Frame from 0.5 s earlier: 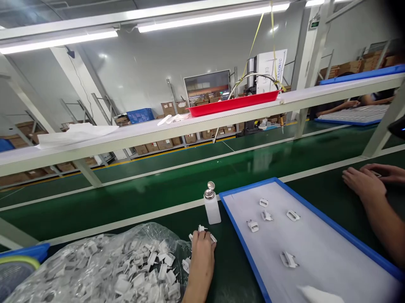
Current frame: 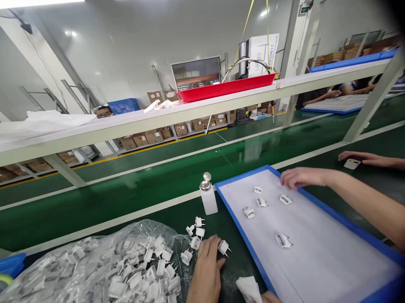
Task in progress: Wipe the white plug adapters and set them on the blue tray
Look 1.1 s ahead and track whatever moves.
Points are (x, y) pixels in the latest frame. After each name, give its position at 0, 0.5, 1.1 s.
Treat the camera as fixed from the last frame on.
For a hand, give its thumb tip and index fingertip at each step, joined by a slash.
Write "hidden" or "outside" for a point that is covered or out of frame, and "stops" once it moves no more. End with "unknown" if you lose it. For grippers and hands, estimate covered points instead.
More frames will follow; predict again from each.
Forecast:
white plug adapter: (223, 247) (225, 277) (220, 280)
white wiping cloth: (249, 290) (237, 272) (228, 285)
left hand: (219, 258)/(227, 248) (219, 281)/(226, 268) (211, 285)/(226, 275)
right hand: (291, 173)/(282, 184) (234, 288)/(225, 288) (238, 301)/outside

